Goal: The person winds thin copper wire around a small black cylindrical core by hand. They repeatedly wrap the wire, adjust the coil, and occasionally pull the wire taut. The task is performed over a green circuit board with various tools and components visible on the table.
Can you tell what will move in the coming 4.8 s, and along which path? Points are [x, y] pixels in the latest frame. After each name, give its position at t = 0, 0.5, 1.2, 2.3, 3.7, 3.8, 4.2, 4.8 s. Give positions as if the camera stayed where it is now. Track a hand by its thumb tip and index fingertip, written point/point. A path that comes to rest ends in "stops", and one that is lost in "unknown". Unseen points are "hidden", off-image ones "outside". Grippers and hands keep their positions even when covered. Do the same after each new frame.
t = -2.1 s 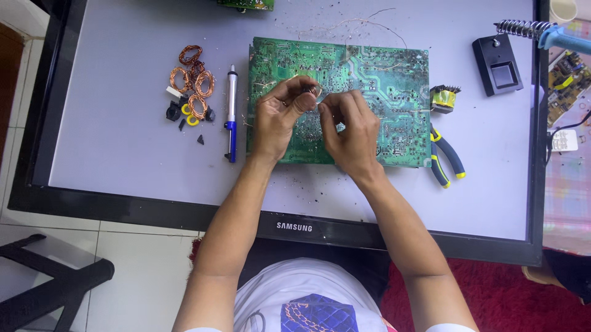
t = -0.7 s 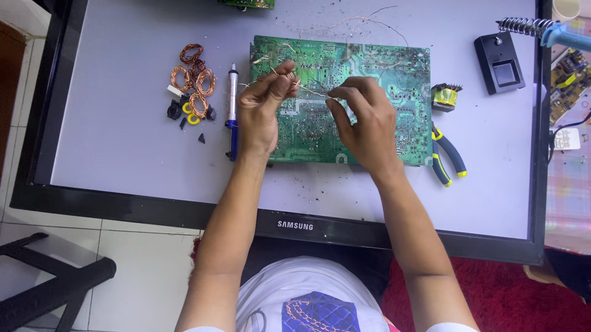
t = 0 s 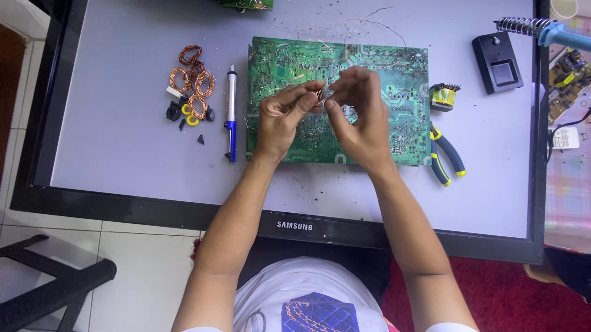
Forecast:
small black cylindrical core: [319, 96] [331, 105] [308, 95] [288, 80] [319, 95] [316, 96] [318, 97] [313, 95]
thin copper wire: [324, 100] [327, 96] [316, 87] [310, 95] [328, 89] [327, 86] [311, 94] [345, 78]
left hand: [316, 94]/[319, 81] [332, 113]/[333, 98] [304, 95]/[310, 84] [281, 79]/[286, 62] [314, 95]/[319, 81] [310, 94]/[315, 78] [316, 97]/[318, 83] [309, 95]/[314, 83]
right hand: [328, 100]/[342, 75] [343, 91]/[329, 100] [369, 50]/[373, 12] [326, 103]/[325, 104] [338, 97]/[330, 96] [339, 97]/[329, 94] [345, 94]/[325, 97] [398, 96]/[353, 111]

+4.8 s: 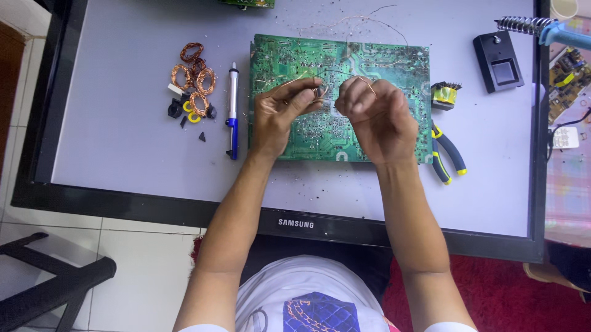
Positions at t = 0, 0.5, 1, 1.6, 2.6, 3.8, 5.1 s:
small black cylindrical core: [317, 92] [309, 88] [305, 89] [299, 83] [294, 76] [319, 92] [309, 89]
thin copper wire: [349, 76] [356, 43] [313, 81] [305, 86] [303, 97] [326, 84] [357, 53]
left hand: [312, 92]/[317, 81] [304, 89]/[309, 78] [304, 88]/[308, 79] [296, 82]/[299, 75] [290, 78]/[291, 63] [316, 90]/[318, 76] [302, 90]/[304, 77]
right hand: [401, 94]/[356, 108] [404, 75]/[412, 69] [429, 55]/[439, 15] [473, 52]/[489, 35] [313, 109]/[314, 113] [327, 87]/[326, 88] [381, 75]/[351, 52]

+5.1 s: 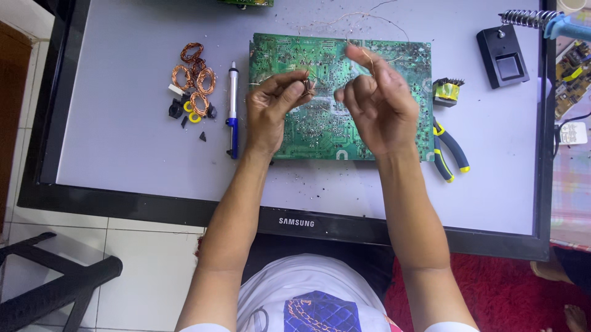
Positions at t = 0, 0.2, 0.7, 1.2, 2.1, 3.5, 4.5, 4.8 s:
small black cylindrical core: [307, 87] [308, 87] [300, 83] [302, 82] [302, 79] [312, 83] [308, 82] [279, 65]
thin copper wire: [356, 49] [359, 16] [360, 17] [313, 75] [313, 94] [315, 90] [315, 94] [304, 86]
left hand: [301, 88]/[303, 75] [302, 87]/[305, 76] [294, 83]/[296, 71] [299, 84]/[300, 72] [300, 81]/[300, 68] [306, 84]/[307, 73] [302, 82]/[300, 69] [271, 71]/[270, 56]
right hand: [379, 71]/[349, 48] [393, 72]/[392, 29] [443, 50]/[482, 10] [380, 79]/[382, 71] [320, 101]/[320, 105] [312, 91]/[316, 95] [314, 95]/[327, 101] [325, 95]/[330, 99]

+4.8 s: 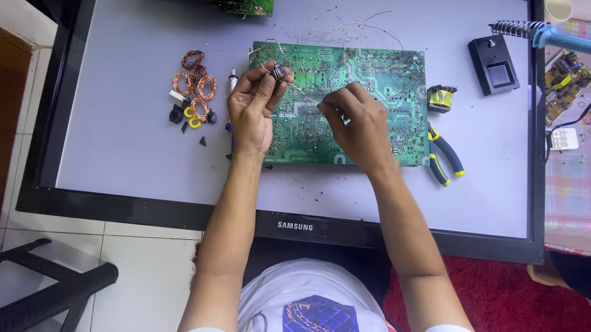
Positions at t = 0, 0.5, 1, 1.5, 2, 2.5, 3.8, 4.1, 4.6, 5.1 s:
small black cylindrical core: [278, 73] [313, 92] [313, 96] [323, 106] [316, 100] [316, 104] [305, 97] [304, 93] [300, 88] [297, 83]
thin copper wire: [303, 93] [320, 93] [323, 90] [330, 91] [324, 91] [323, 100] [314, 92] [317, 91] [313, 87] [304, 98]
left hand: [270, 78]/[270, 64] [309, 92]/[310, 80] [308, 92]/[310, 83] [318, 105]/[321, 96] [309, 100]/[313, 92] [309, 101]/[316, 94] [298, 97]/[305, 88] [297, 94]/[301, 85] [296, 90]/[296, 79] [292, 82]/[292, 75]
right hand: [323, 102]/[327, 106] [317, 98]/[330, 99] [344, 93]/[330, 81] [350, 83]/[329, 93] [360, 81]/[401, 27] [365, 72]/[349, 58] [386, 62]/[423, 29] [360, 77]/[362, 68] [320, 91]/[320, 88] [305, 108]/[313, 112]

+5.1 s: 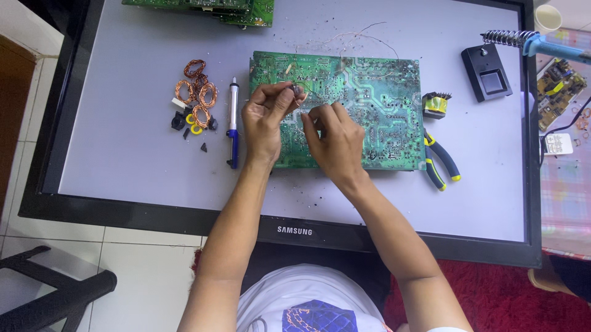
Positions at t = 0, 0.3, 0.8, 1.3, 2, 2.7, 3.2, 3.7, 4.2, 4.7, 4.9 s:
small black cylindrical core: [295, 90] [304, 94] [309, 97] [293, 87] [273, 83] [310, 95] [312, 101] [317, 107] [315, 104] [301, 97] [293, 94]
thin copper wire: [302, 105] [307, 105] [312, 103] [304, 103] [301, 97] [317, 100] [319, 100] [337, 86] [336, 70] [376, 91] [381, 86]
left hand: [291, 90]/[291, 83] [301, 95]/[299, 88] [307, 99]/[303, 79] [290, 91]/[290, 75] [265, 87]/[265, 72] [306, 99]/[305, 82] [309, 102]/[310, 87] [315, 106]/[317, 93] [311, 108]/[314, 96] [293, 100]/[296, 91] [284, 97]/[288, 88]
right hand: [303, 115]/[311, 118] [309, 111]/[311, 118] [316, 104]/[316, 106] [310, 110]/[311, 112] [315, 98]/[320, 97] [319, 103]/[322, 116] [323, 106]/[314, 97] [347, 89]/[326, 86] [373, 94]/[365, 44] [367, 93]/[380, 54] [370, 86]/[380, 43]

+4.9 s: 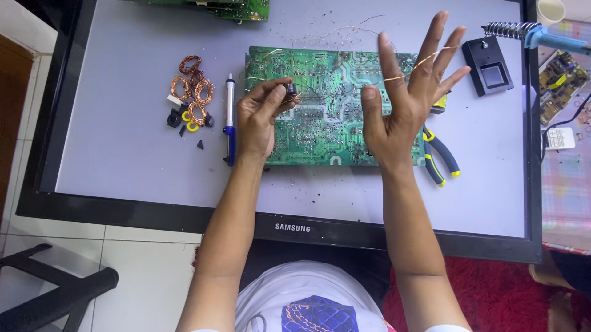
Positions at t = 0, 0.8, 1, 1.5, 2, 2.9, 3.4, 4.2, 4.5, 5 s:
small black cylindrical core: [290, 89] [295, 89] [287, 84] [301, 87] [309, 92] [309, 93] [316, 101] [303, 101] [299, 97] [296, 95]
thin copper wire: [379, 80] [308, 86] [308, 102] [305, 102] [312, 100] [311, 84] [322, 105] [330, 86] [351, 37] [396, 76]
left hand: [281, 92]/[285, 84] [290, 92]/[292, 80] [280, 90]/[280, 75] [295, 91]/[296, 76] [306, 95]/[306, 77] [303, 95]/[305, 80] [313, 103]/[314, 88] [301, 100]/[305, 86] [294, 99]/[302, 85] [292, 99]/[299, 85]
right hand: [367, 81]/[377, 37] [321, 95]/[317, 80] [312, 99]/[324, 103] [306, 109]/[315, 126] [317, 99]/[323, 110] [313, 97]/[317, 97] [336, 84]/[327, 96] [350, 76]/[336, 93] [409, 62]/[392, 35] [449, 61]/[468, 30]

